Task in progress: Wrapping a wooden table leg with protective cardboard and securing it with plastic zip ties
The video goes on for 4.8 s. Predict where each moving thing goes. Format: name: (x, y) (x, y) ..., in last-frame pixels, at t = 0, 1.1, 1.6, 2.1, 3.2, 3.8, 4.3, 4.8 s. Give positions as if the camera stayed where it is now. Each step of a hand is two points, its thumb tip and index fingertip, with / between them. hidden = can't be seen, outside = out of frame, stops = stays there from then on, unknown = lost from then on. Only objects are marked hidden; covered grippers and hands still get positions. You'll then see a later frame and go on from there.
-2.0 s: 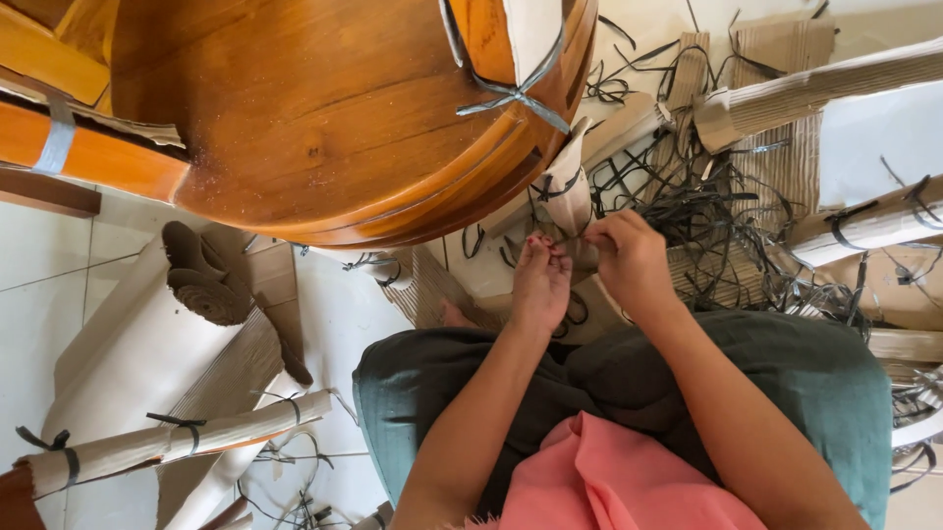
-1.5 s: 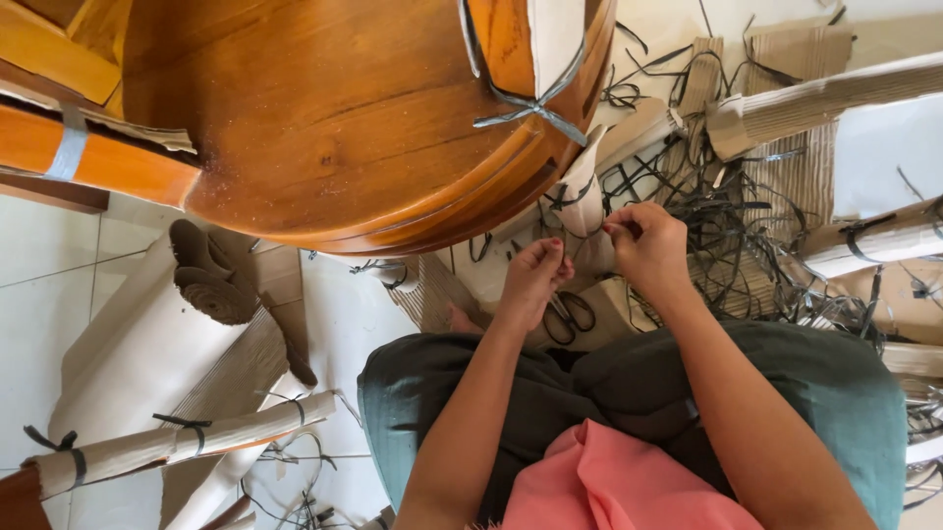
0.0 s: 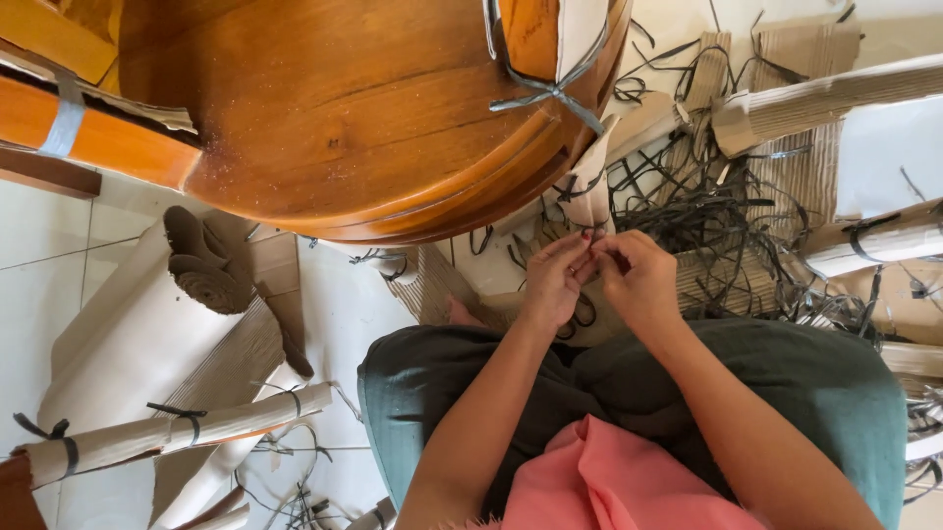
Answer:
left hand: (591, 235)/(590, 229) (596, 239)/(594, 229) (601, 246)/(596, 234) (601, 243)/(597, 233) (596, 245)/(588, 236) (583, 250)/(590, 234) (573, 256)/(586, 231) (591, 231)/(594, 237)
right hand: (600, 255)/(594, 251) (592, 258)/(590, 251) (587, 279)/(584, 262) (620, 246)/(614, 239) (594, 240)/(594, 235) (593, 246)/(595, 232) (596, 240)/(596, 233) (596, 236)/(596, 232)

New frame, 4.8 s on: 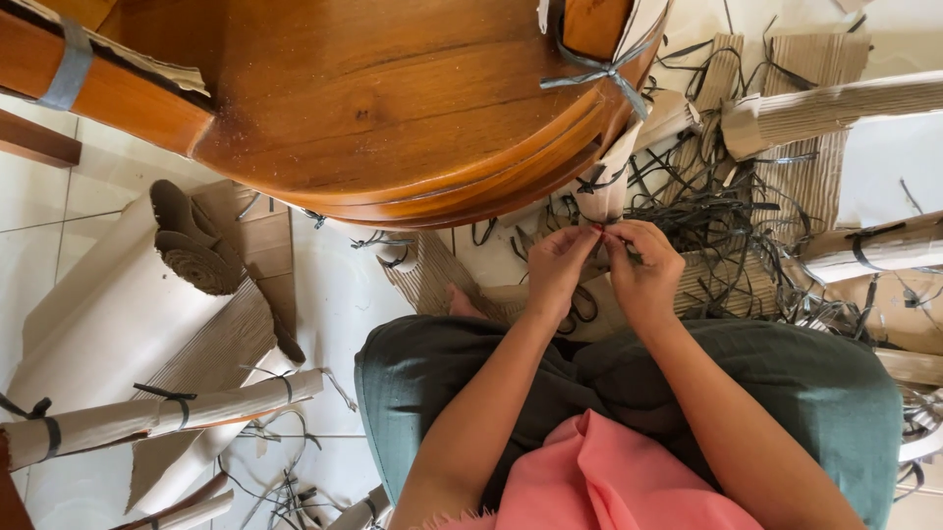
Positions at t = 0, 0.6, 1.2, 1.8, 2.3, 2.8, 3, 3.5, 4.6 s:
left hand: (602, 226)/(604, 232) (596, 228)/(600, 232) (600, 235)/(598, 233) (602, 239)/(599, 232) (600, 241)/(596, 238) (595, 240)/(597, 240) (596, 237)/(597, 238) (595, 247)/(597, 247) (579, 226)/(590, 235)

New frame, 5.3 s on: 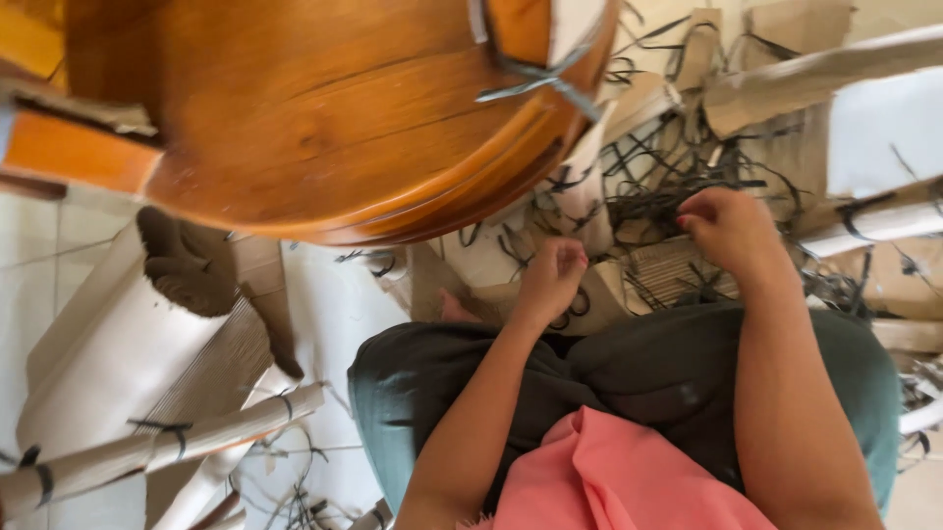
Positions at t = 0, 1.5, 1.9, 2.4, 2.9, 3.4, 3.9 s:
short black plastic strip: hidden (679, 229) (714, 215) (665, 210) (692, 202) hidden hidden
left hand: (582, 256)/(583, 253) (602, 255)/(609, 246) (604, 245)/(619, 236) (633, 260)/(622, 210) (626, 261)/(636, 259) (605, 284)/(614, 274) (583, 279)/(595, 266)
right hand: (688, 223)/(682, 215) (667, 212)/(668, 230) (671, 217)/(653, 205) (680, 221)/(657, 224) (700, 217)/(686, 219) (644, 239)/(638, 227) (660, 194)/(651, 194)

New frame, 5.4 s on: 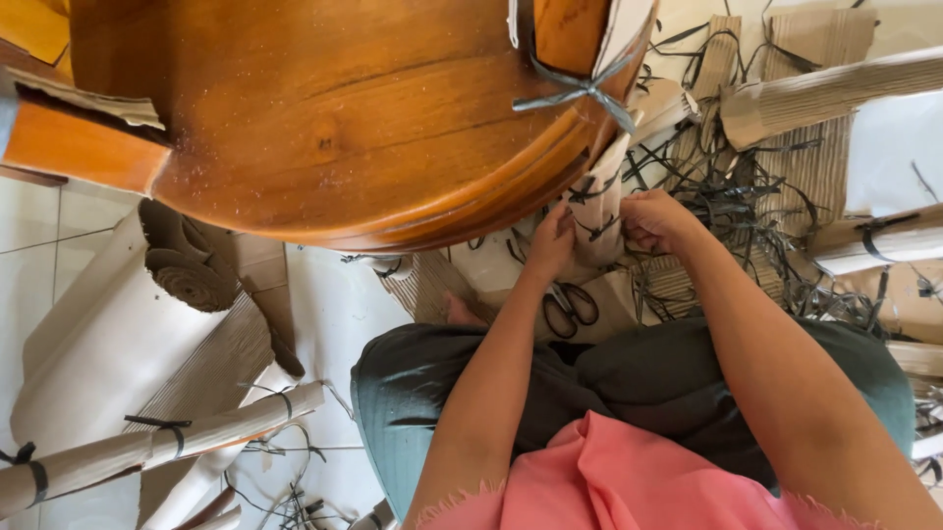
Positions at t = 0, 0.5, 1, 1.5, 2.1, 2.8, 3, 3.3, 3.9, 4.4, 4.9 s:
black plastic tie strip: (620, 218) (619, 207) (618, 246) (610, 266) (614, 272) (611, 266) stops
left hand: (570, 227)/(568, 198) (551, 224)/(562, 214) (563, 278)/(571, 279) (599, 286)/(596, 293) (604, 275)/(625, 263) (601, 268)/(616, 263) (598, 270)/(604, 266) (603, 271)/(601, 259) (608, 282)/(603, 268) (603, 282)/(602, 263) (601, 282)/(597, 260)
right hand: (611, 213)/(621, 218) (609, 205)/(613, 202) (630, 239)/(622, 230) (633, 274)/(624, 274) (628, 292)/(621, 297) (627, 275)/(623, 260) (625, 272)/(624, 271) (615, 269)/(614, 270) (609, 264)/(616, 263) (605, 272)/(610, 258) (608, 277)/(613, 255)

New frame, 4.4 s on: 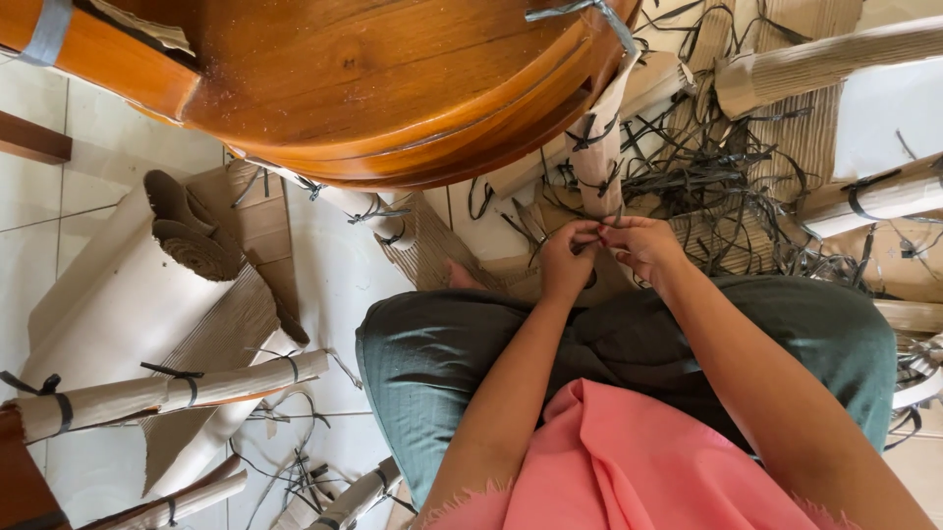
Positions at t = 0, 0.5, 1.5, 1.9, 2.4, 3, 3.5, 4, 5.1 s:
black plastic tie strip: (601, 231) (599, 229) (600, 233) (604, 232) (604, 223) (610, 213) (617, 213) (614, 220) (603, 222)
left hand: (598, 244)/(597, 226) (596, 244)/(592, 223) (602, 242)/(597, 227) (588, 238)/(590, 229) (573, 235)/(578, 225) (599, 221)/(587, 217) (600, 214)/(602, 221) (593, 218)/(607, 225) (600, 230)/(609, 233)
right hand: (600, 235)/(606, 223) (603, 240)/(608, 220) (603, 241)/(608, 228) (621, 228)/(622, 228) (635, 204)/(633, 204) (633, 196)/(633, 199) (636, 197)/(639, 198) (631, 195)/(636, 194) (608, 221)/(611, 220)

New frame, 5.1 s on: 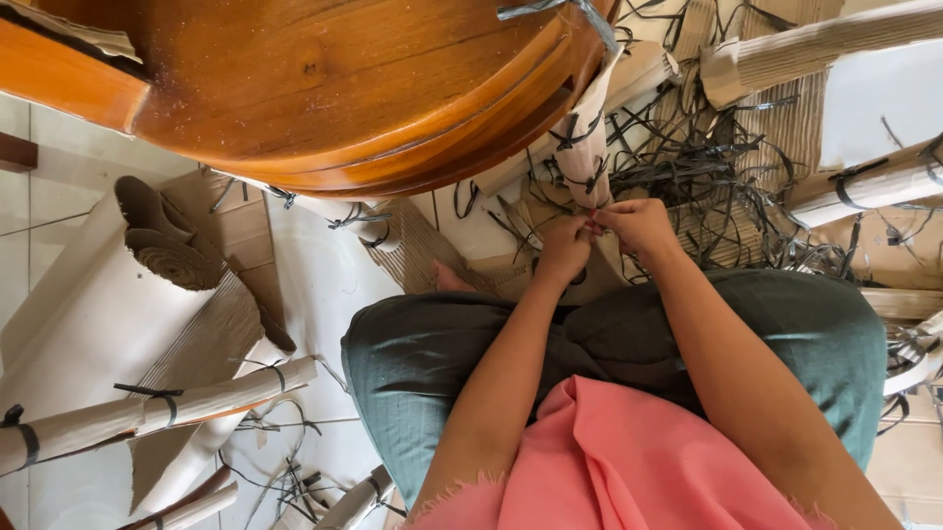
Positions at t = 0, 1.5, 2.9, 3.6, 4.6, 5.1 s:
left hand: (590, 225)/(599, 228) (605, 209)/(597, 212) (599, 224)/(590, 219) stops
right hand: (597, 217)/(601, 215) (597, 248)/(600, 246) (603, 223)/(603, 212) (597, 219)/(601, 218) (601, 224)/(607, 216) (604, 233)/(611, 221)

